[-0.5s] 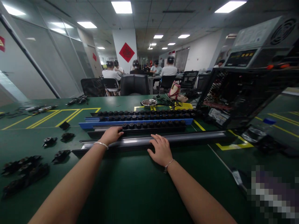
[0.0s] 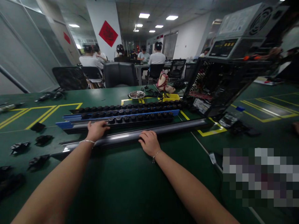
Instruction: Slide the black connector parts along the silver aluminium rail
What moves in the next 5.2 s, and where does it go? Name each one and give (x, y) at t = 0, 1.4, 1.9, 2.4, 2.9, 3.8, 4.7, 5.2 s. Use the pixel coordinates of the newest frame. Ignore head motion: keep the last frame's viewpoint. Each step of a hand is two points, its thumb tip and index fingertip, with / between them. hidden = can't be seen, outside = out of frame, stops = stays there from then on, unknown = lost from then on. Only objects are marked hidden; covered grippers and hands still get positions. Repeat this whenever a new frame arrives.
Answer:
long empty aluminium rail: (140, 135) (132, 148) stops
aluminium rail holding black connectors: (126, 122) (146, 160) (145, 152) stops
black connector part: hidden (130, 157) (130, 157) (128, 151) (128, 153) (120, 153) (116, 153) (112, 153)
left hand: (108, 127)/(107, 126) (128, 164)/(126, 164) (129, 159)/(128, 148) (139, 161)/(137, 146) (139, 158)/(137, 145) (133, 159)/(129, 146) (130, 158)/(127, 146) (127, 158)/(123, 146)
right hand: (140, 140)/(138, 138) (169, 152)/(166, 144) (156, 154)/(153, 141) (157, 156)/(154, 143) (156, 150)/(156, 147) (157, 150)/(157, 146) (157, 148)/(157, 146) (157, 147)/(157, 146)

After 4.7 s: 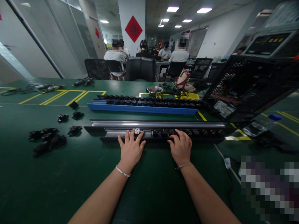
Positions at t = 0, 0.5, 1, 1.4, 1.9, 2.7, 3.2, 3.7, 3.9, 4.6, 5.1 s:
black connector part: (137, 131) (134, 131) (133, 129) (130, 129) (128, 129) (120, 129) (116, 129) (113, 129) (110, 129) (106, 129) (103, 129)
left hand: (145, 142)/(143, 132) (142, 141)/(139, 131) (141, 139)/(139, 129) (138, 139)/(136, 129) (138, 136)/(134, 128) (127, 132)/(126, 127) (121, 131)/(122, 127) (118, 130)/(119, 126) (115, 130)/(115, 126) (110, 129)/(111, 126) (107, 129)/(108, 126)

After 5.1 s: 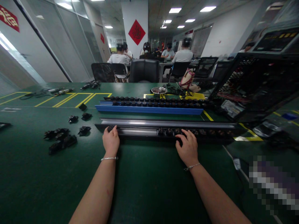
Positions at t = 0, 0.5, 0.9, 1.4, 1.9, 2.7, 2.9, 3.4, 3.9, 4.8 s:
black connector part: (111, 129) (87, 131) (70, 139) (82, 141) stops
black connector part: (161, 132) (161, 132) (161, 132) (158, 131) (159, 131) (156, 131) (155, 131) (154, 131) (153, 131) (150, 130)
left hand: (114, 129)/(115, 126) (93, 131)/(92, 129) (79, 135)/(79, 138) (160, 135)/(156, 126) (162, 133)/(159, 127) (158, 133)/(154, 127) (157, 133)/(153, 127) (156, 132)/(153, 127) (155, 132)/(151, 127) (152, 132)/(148, 127)

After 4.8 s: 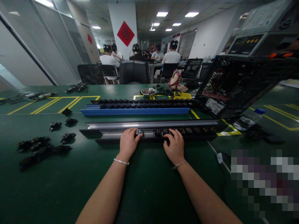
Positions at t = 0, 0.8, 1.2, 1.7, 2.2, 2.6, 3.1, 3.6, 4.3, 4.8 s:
black connector part: (139, 132) (136, 132) (135, 132) (133, 132) (131, 132) (130, 133) (128, 132) (126, 132) (123, 133) (121, 133)
left hand: (141, 134)/(137, 129) (137, 134)/(134, 129) (135, 134)/(133, 129) (134, 134)/(132, 129) (132, 134)/(130, 129) (131, 134)/(129, 130) unknown

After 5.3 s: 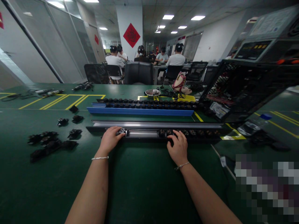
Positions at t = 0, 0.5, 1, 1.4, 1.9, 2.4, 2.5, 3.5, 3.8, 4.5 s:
black connector part: (70, 145) (70, 145) (70, 145) (70, 145) (70, 145) (70, 145) (70, 145) (76, 140) stops
black connector part: (122, 131) (120, 132) (117, 132) (114, 132) (111, 132) (106, 132) (105, 132) (72, 144) (60, 149) (60, 149)
left hand: (124, 133)/(122, 129) (121, 133)/(120, 129) (118, 133)/(117, 129) (116, 132)/(115, 128) (111, 132)/(110, 128) (106, 132)/(105, 128) (106, 133)/(105, 128) (78, 139)/(69, 136) (104, 132)/(99, 125) (162, 136)/(161, 129)

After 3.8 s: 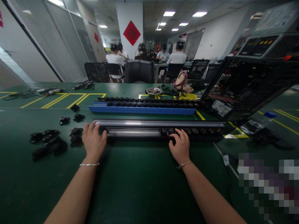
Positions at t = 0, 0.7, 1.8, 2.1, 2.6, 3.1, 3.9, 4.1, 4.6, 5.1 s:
black connector part: (164, 132) (163, 131) (160, 131) (159, 131) (157, 131) (155, 131) (153, 130) (152, 131) (150, 131) (148, 130)
left hand: (105, 131)/(100, 123) (164, 134)/(163, 128) (160, 134)/(160, 128) (159, 134)/(158, 128) (157, 133)/(157, 128) (155, 133)/(154, 128) (152, 134)/(153, 128) (152, 134)/(152, 128) (149, 133)/(150, 128) (148, 133)/(150, 128)

